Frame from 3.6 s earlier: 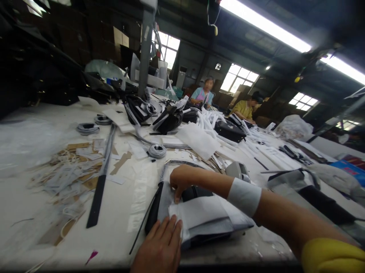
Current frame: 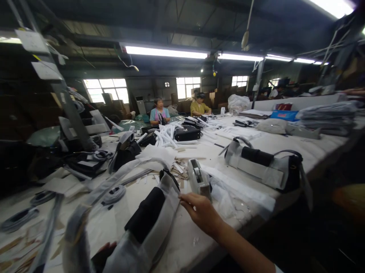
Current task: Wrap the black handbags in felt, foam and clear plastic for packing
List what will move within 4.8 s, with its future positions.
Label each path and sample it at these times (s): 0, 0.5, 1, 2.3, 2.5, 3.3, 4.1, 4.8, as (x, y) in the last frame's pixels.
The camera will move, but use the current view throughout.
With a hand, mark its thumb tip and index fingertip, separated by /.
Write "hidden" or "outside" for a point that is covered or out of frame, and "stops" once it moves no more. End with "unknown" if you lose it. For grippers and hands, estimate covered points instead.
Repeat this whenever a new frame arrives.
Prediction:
black handbag wrapped in white felt: (143, 227) (142, 232) (142, 232) (152, 220) (151, 222) (155, 219) stops
small clear plastic sleeve: hidden (222, 194) (220, 215) outside outside hidden hidden hidden
right hand: (185, 202)/(179, 200) (229, 202)/(229, 193) (223, 213)/(217, 207) outside outside outside outside outside

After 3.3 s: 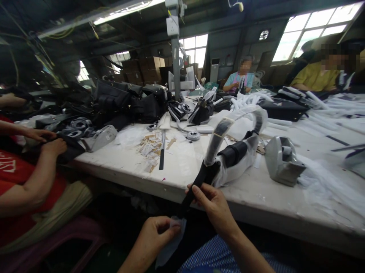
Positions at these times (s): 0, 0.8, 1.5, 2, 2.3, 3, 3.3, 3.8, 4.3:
small clear plastic sleeve: (171, 241) (178, 233) (179, 228) (194, 187) (193, 188) (191, 194) (193, 189) (200, 175) (198, 191)
left hand: (182, 225)/(180, 233) (187, 217)/(188, 222) (185, 200)/(188, 196) (198, 165)/(200, 165) (199, 162)/(198, 159) (195, 175)/(195, 172) (196, 178)/(199, 173) (194, 185)/(201, 174) (194, 203)/(198, 192)
right hand: (193, 187)/(186, 189) (195, 188)/(193, 198) (194, 187)/(200, 203) (200, 186)/(194, 182) (197, 176)/(193, 184) (198, 168)/(197, 182) (199, 166)/(199, 183) (206, 170)/(198, 186) (205, 171)/(211, 192)

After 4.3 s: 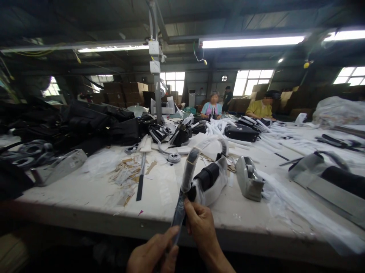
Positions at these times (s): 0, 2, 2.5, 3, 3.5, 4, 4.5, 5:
black handbag wrapped in white felt: (206, 184) hidden hidden (204, 186) (204, 183) (199, 182) stops
small clear plastic sleeve: (177, 221) hidden hidden (180, 209) (178, 212) (174, 217) stops
piece of clear tape: hidden hidden (255, 182) (255, 188) (183, 206) (178, 207) (179, 206) (180, 209)
right hand: (183, 198)/(190, 221) (256, 168)/(256, 173) (260, 182)/(257, 184) (252, 186)/(256, 189) (181, 205)/(183, 218) (177, 203)/(181, 220) (178, 202)/(181, 217) (181, 210)/(180, 214)

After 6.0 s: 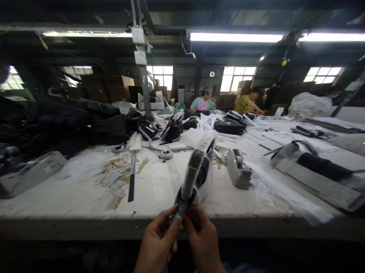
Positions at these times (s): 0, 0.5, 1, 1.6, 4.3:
left hand: (180, 216)/(178, 205) (182, 216)/(178, 205) (181, 216)/(167, 196) (180, 218)/(167, 198) (225, 223)/(239, 214)
right hand: (183, 215)/(182, 215) (180, 211)/(181, 212) (181, 220)/(187, 224) (190, 216)/(189, 213) (251, 200)/(244, 199)

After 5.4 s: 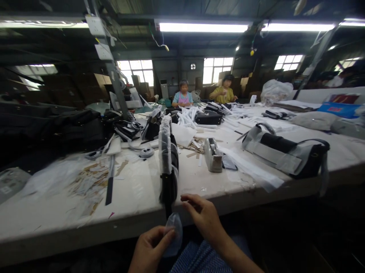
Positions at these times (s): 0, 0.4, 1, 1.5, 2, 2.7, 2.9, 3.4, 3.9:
small clear plastic sleeve: (173, 234) (148, 258) (149, 266) (144, 248) (146, 263) (147, 256) (146, 261) (147, 261) (150, 251)
left hand: (176, 230)/(177, 236) (154, 245)/(154, 252) (151, 254)/(155, 256) (144, 238)/(150, 236) (154, 246)/(150, 253) (152, 243)/(152, 245) (153, 243)/(153, 244) (154, 242)/(154, 243) (158, 231)/(160, 226)
right hand: (183, 203)/(180, 199) (164, 212)/(166, 217) (157, 215)/(159, 223) (158, 216)/(161, 223) (158, 216)/(158, 218) (158, 215)/(158, 217) (158, 215)/(159, 217) (159, 214)/(159, 216) (160, 213)/(160, 214)

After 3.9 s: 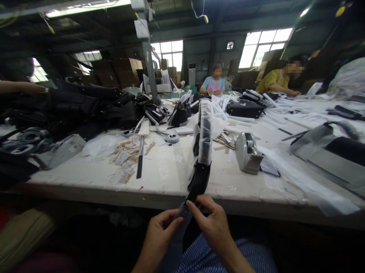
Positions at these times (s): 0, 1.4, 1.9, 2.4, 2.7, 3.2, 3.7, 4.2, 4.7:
black handbag wrapped in white felt: (201, 155) (203, 150) (199, 149) (196, 149) (195, 150) (194, 149) (193, 151) (193, 153) (195, 154)
small clear plastic sleeve: (177, 234) (194, 197) (190, 194) (189, 188) (187, 182) (185, 178) (188, 176) (182, 193) (185, 181)
left hand: (185, 218)/(185, 212) (196, 179)/(195, 178) (193, 170)/(192, 171) (191, 173)/(190, 172) (187, 167)/(185, 167) (188, 174)/(188, 169) (188, 190)/(193, 181) (177, 188)/(177, 182) (189, 177)/(185, 172)
right hand: (189, 202)/(188, 202) (199, 173)/(197, 186) (195, 170)/(196, 184) (194, 167)/(193, 182) (190, 171)/(190, 186) (188, 169)/(191, 184) (193, 167)/(193, 187) (190, 170)/(194, 188) (195, 168)/(192, 179)

